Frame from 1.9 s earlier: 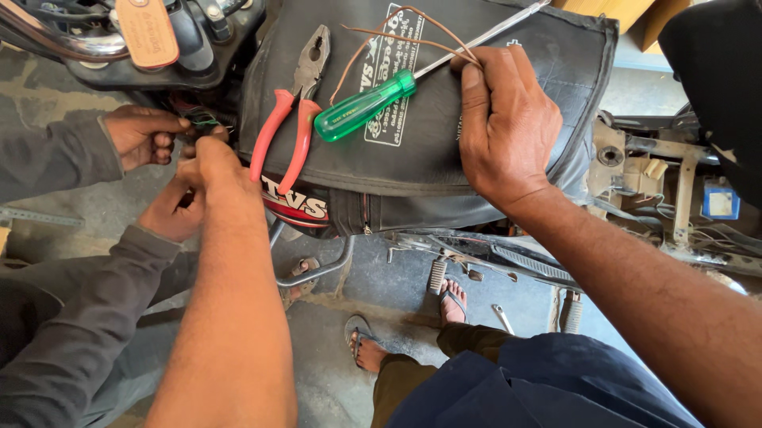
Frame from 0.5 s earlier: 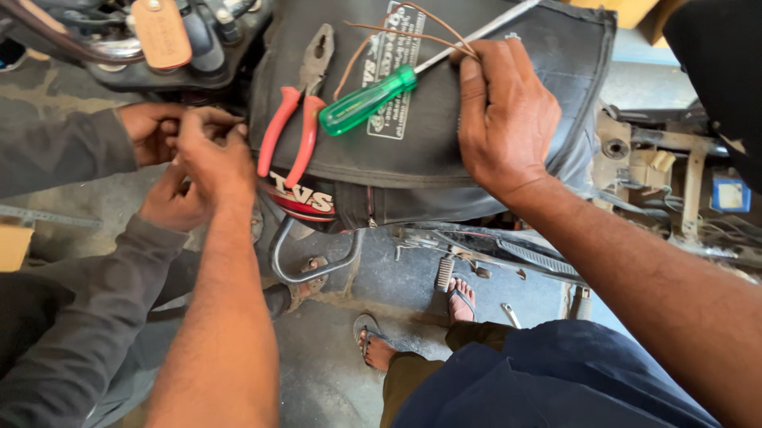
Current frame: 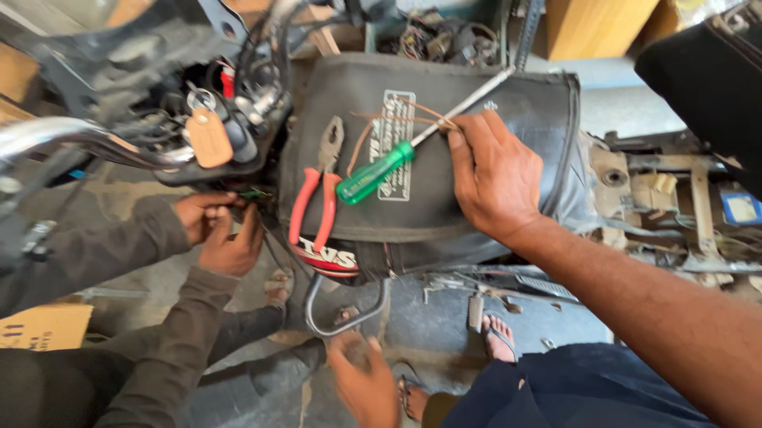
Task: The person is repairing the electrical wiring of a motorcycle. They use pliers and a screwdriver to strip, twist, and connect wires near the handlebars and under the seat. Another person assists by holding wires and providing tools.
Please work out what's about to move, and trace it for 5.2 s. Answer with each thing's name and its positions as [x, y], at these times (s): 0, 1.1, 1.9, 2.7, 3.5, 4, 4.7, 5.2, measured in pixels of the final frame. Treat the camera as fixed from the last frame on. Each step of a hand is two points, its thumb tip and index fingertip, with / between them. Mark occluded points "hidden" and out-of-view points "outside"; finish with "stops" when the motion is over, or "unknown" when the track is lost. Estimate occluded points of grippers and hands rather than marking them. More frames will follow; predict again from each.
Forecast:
motorcycle handlebar: [236, 125] [236, 125] [236, 125] [236, 125] [239, 130] [246, 133] [259, 136] [248, 130]
orange test bulb with brown wires: [445, 121] [441, 128] [443, 121] [446, 119] [458, 110] [482, 92] [446, 55] [485, 107]
green-handled screwdriver: [408, 147] [408, 147] [408, 147] [408, 147] [408, 147] [408, 147] [518, 188] outside
left hand: [358, 312]/[338, 306] [276, 237]/[278, 225] [375, 320]/[367, 311] [247, 295]/[245, 289] outside outside outside [175, 280]/[135, 262]
right hand: [453, 133]/[452, 127] [466, 135]/[460, 128] [463, 128]/[459, 120] [470, 122]/[465, 117] [477, 120]/[473, 116] [484, 115]/[483, 106] [407, 67]/[417, 65] [383, 91]/[399, 74]

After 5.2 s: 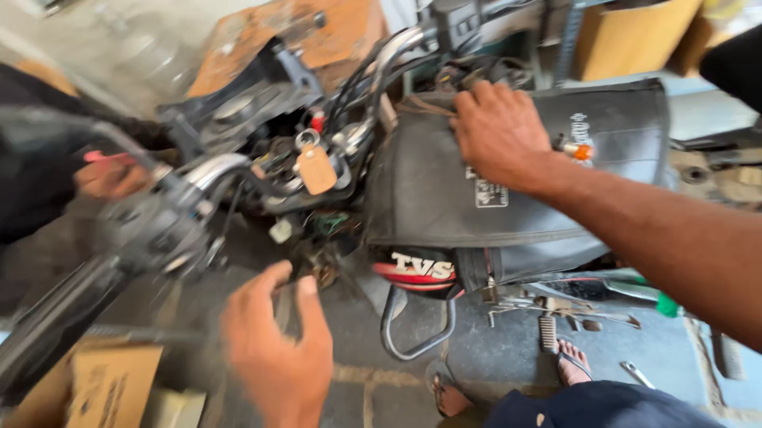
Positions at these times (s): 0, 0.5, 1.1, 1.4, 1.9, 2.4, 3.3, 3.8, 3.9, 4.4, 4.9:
orange test bulb with brown wires: [524, 133] [428, 145] stops
bundle of coloured motorcycle wires: [330, 222] [330, 222] [339, 227] [327, 233] [317, 230] [320, 228] [324, 235] [322, 229] [327, 230] [328, 235] [329, 238]
left hand: [303, 289]/[277, 273] [293, 224]/[291, 221] [315, 222]/[316, 221] [313, 241]/[315, 237] [300, 233]/[306, 236] [306, 237]/[309, 240] [317, 245]/[321, 244] [328, 239]/[330, 236] [331, 240]/[334, 235] [333, 232]/[337, 234] [339, 231]/[336, 240]
right hand: [452, 124]/[463, 110] [414, 196]/[421, 139] [409, 139]/[431, 98] [405, 141]/[426, 111] [405, 139]/[423, 116] [408, 138]/[424, 122] [407, 139]/[424, 127] [341, 236]/[346, 224] [339, 239]/[346, 231] [338, 242]/[345, 238] [341, 241]/[339, 236]

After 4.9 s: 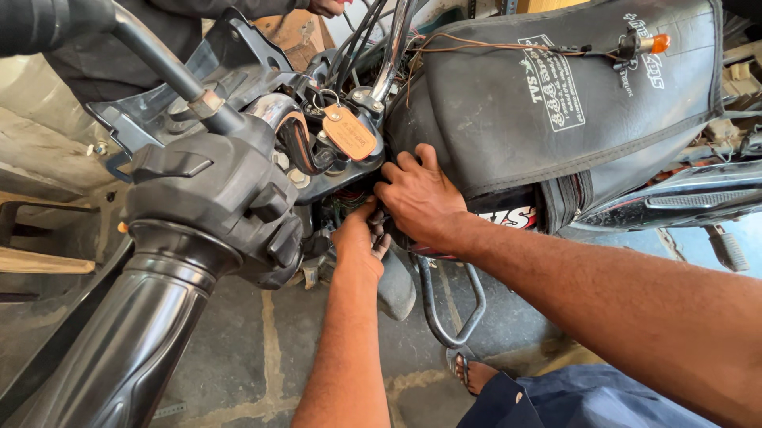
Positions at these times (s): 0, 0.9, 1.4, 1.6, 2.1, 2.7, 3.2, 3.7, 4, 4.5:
bundle of coloured motorcycle wires: [367, 204] [365, 199] [360, 197] [344, 193] [357, 206] [349, 195] [352, 194] [362, 190] [362, 197] [353, 196]
left hand: [371, 197]/[369, 208] [365, 196]/[366, 196] [361, 203]/[358, 202] [342, 197]/[320, 202] [338, 216]/[335, 215] [332, 212]/[339, 213] [334, 216]/[340, 215] [346, 190]/[352, 182] [349, 184]/[356, 191] [346, 210]/[357, 202]
right hand: [396, 200]/[389, 196] [368, 199]/[386, 199] [374, 190]/[385, 194] [352, 201]/[369, 204] [348, 274]/[351, 267] [358, 202]/[369, 199] [391, 149]/[404, 138] [372, 206]/[370, 175] [365, 188]/[364, 179] [386, 213]/[386, 198]

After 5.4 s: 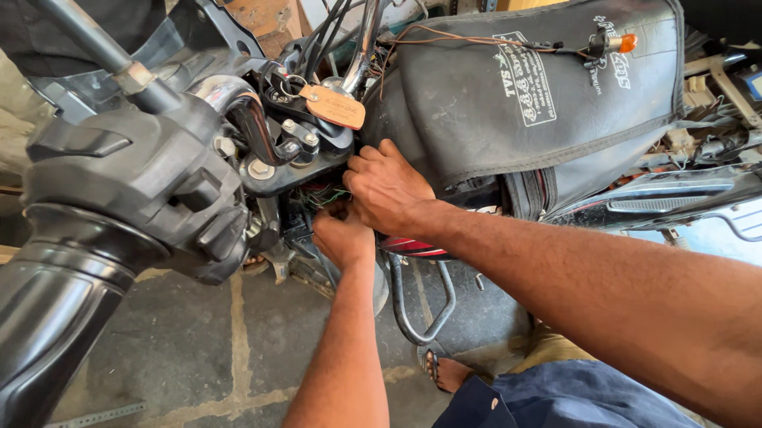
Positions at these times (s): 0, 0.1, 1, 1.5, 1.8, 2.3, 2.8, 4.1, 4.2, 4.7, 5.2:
bundle of coloured motorcycle wires: [330, 197] [330, 199] [331, 194] [336, 194] [338, 194] [335, 195] [334, 186] [345, 184] [344, 185] [341, 185] [327, 186]
left hand: [353, 201]/[350, 206] [352, 202]/[350, 206] [341, 189]/[338, 196] [351, 191]/[341, 201] [350, 191]/[342, 200] [345, 194]/[340, 199] [339, 184]/[341, 191] [357, 221]/[361, 181] [360, 220]/[362, 182] [352, 206]/[351, 187] [270, 318]/[268, 305]
right hand: [357, 205]/[358, 189] [363, 203]/[363, 194] [368, 181]/[369, 174] [370, 178]/[373, 174] [367, 193]/[368, 183] [366, 201]/[367, 203] [350, 199]/[358, 190] [370, 178]/[379, 187] [370, 179]/[374, 185] [362, 196]/[376, 177] [347, 192]/[357, 175]

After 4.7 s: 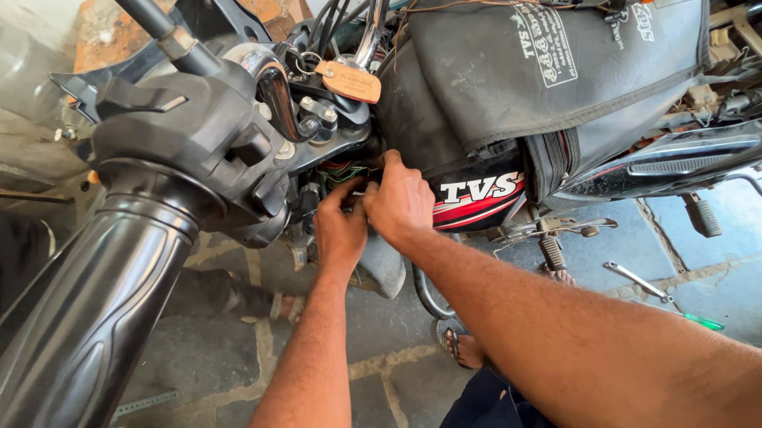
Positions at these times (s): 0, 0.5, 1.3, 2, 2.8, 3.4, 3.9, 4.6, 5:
bundle of coloured motorcycle wires: [351, 175] [338, 177] [340, 195] [328, 177] [306, 176] [332, 189] [336, 186] [313, 181] [329, 178]
left hand: [364, 195]/[361, 177] [293, 312]/[289, 300] outside [55, 104]/[49, 61] [231, 117]/[257, 123] [291, 134]/[306, 135] [254, 125]/[264, 114] [333, 211]/[332, 211] [357, 182]/[352, 176]
right hand: [373, 184]/[385, 164] [358, 181]/[367, 164] [364, 193]/[380, 176] [347, 180]/[357, 168] [300, 182]/[317, 170] [336, 182]/[346, 188] [344, 187]/[355, 182] [331, 170]/[329, 155] [323, 173]/[323, 158]

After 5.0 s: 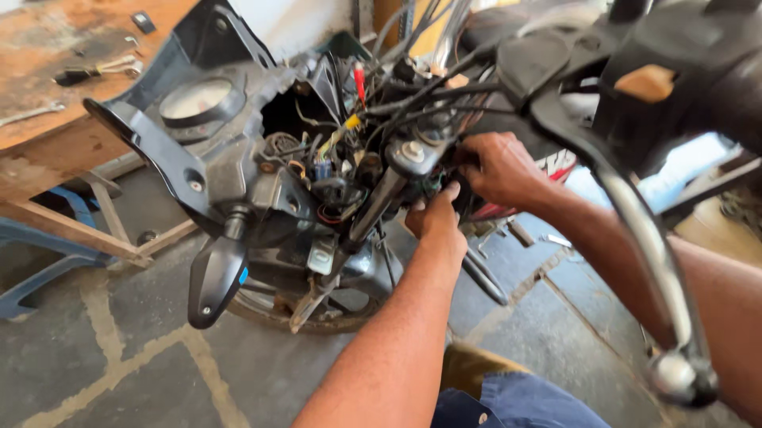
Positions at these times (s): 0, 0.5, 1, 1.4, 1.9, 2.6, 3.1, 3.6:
bundle of coloured motorcycle wires: [438, 182] [438, 185] [433, 180] [433, 184] [458, 172] [468, 158] [470, 161] [477, 165]
left hand: [454, 183]/[434, 183] [451, 183]/[427, 185] [442, 188]/[415, 184] [445, 192]/[422, 184] [452, 187]/[452, 173] [476, 154]/[472, 153] [475, 163]/[469, 160] [476, 168]/[467, 165]
right hand: [468, 168]/[460, 157] [464, 171]/[459, 163] [466, 170]/[459, 162] [468, 168]/[461, 160] [475, 174]/[471, 165] [452, 192]/[456, 186] [477, 166]/[488, 162] [477, 167]/[485, 168]

